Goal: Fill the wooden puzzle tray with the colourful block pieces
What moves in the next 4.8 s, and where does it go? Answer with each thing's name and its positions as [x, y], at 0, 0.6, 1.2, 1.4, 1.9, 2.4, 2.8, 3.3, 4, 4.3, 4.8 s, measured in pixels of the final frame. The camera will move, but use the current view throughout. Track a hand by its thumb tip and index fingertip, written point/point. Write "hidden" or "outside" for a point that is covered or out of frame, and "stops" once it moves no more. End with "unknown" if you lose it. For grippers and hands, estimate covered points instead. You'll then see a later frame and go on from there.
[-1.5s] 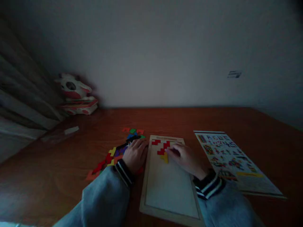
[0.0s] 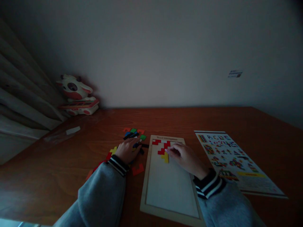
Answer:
small white rectangular block: hidden hidden hidden hidden hidden hidden hidden [164, 145] [170, 152] [170, 154] [170, 156]
left hand: [140, 145]/[141, 139] [141, 141]/[143, 139] [142, 139]/[142, 135] [143, 139]/[143, 135] [144, 137]/[144, 138] [145, 138]/[145, 137] [160, 153]/[163, 149] [163, 156]/[167, 151] [164, 160]/[167, 157] [161, 158]/[165, 155] [162, 162]/[166, 160]
right hand: [167, 150]/[169, 154] [166, 151]/[168, 154] [167, 150]/[168, 153] [167, 150]/[168, 153] [167, 149]/[169, 153] [167, 149]/[169, 152] [165, 150]/[163, 150] [165, 152]/[161, 145] [170, 149]/[170, 149] stops

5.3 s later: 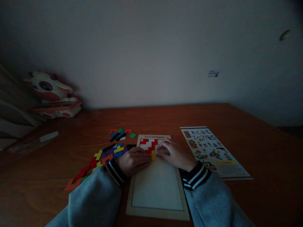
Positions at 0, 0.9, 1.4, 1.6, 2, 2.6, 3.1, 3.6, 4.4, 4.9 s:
small white rectangular block: hidden hidden hidden hidden [155, 145] [156, 143] [157, 142] [159, 142] [159, 145] [162, 148]
yellow T-shaped block: [119, 149] [119, 149] [119, 149] [119, 149] [118, 151] [134, 163] [151, 176] [152, 174] [158, 174] [159, 174]
left hand: [149, 163]/[154, 161] [149, 163]/[153, 159] [149, 163]/[151, 153] [145, 159]/[147, 151] [122, 151]/[126, 147] [134, 149]/[138, 146] [153, 174]/[153, 168] [143, 184]/[155, 180] [147, 193]/[160, 181] [146, 188]/[158, 182]
right hand: [158, 155]/[159, 151] [156, 154]/[157, 151] [148, 155]/[150, 156] [152, 149]/[152, 151] [157, 143]/[157, 143] [157, 142]/[157, 143] [158, 141]/[157, 141] [159, 141]/[159, 141] [159, 143]/[158, 142] [162, 147]/[161, 146]

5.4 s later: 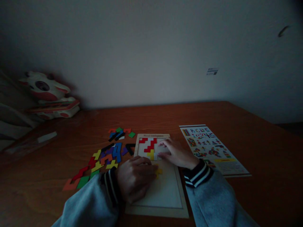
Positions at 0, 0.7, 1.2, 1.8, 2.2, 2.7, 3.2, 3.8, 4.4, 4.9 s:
left hand: [147, 186]/[158, 179] [148, 186]/[156, 174] [148, 186]/[157, 173] [148, 169]/[151, 155] [150, 172]/[153, 156] stops
right hand: [159, 155]/[159, 147] [159, 158]/[158, 148] [159, 159]/[158, 148] [156, 155]/[157, 149] [156, 156]/[157, 151] [155, 158]/[156, 152] [157, 171]/[156, 152] [158, 177]/[157, 153] [160, 177]/[161, 155] [163, 171]/[161, 156]

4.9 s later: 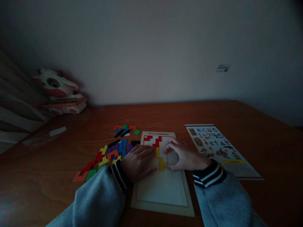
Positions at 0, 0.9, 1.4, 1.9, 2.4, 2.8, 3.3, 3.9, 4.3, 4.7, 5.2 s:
right hand: [168, 169]/[166, 154] [168, 168]/[166, 153] [168, 168]/[166, 153] [168, 169]/[166, 154] [168, 168]/[166, 154] [168, 168]/[166, 154] [167, 170]/[162, 149] stops

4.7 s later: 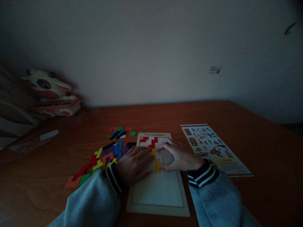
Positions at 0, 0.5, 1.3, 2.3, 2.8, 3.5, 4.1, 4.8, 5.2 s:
small white rectangular block: [123, 136] [123, 136] [123, 136] hidden hidden [128, 142] [151, 164] [154, 167] [154, 167]
left hand: [151, 171]/[155, 158] [151, 171]/[155, 157] [151, 171]/[155, 156] [127, 142]/[130, 138] [125, 140]/[125, 141] [129, 142]/[132, 137] [150, 173]/[151, 170] [153, 173]/[153, 171] [153, 172]/[154, 170]
right hand: [163, 170]/[158, 152] [163, 169]/[158, 151] [158, 147]/[158, 148] [162, 142]/[159, 139] [160, 142]/[159, 137] [160, 142]/[159, 136] [160, 143]/[159, 137] [160, 142]/[158, 139] [160, 142]/[158, 140]

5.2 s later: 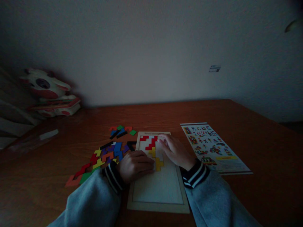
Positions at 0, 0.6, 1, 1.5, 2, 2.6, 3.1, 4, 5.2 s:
left hand: [153, 171]/[154, 169] [154, 172]/[155, 169] [155, 173]/[155, 169] [154, 174]/[156, 169] [155, 177]/[156, 170] [124, 141]/[127, 136] [106, 148]/[114, 144] [115, 146]/[121, 140] [119, 145]/[120, 143]

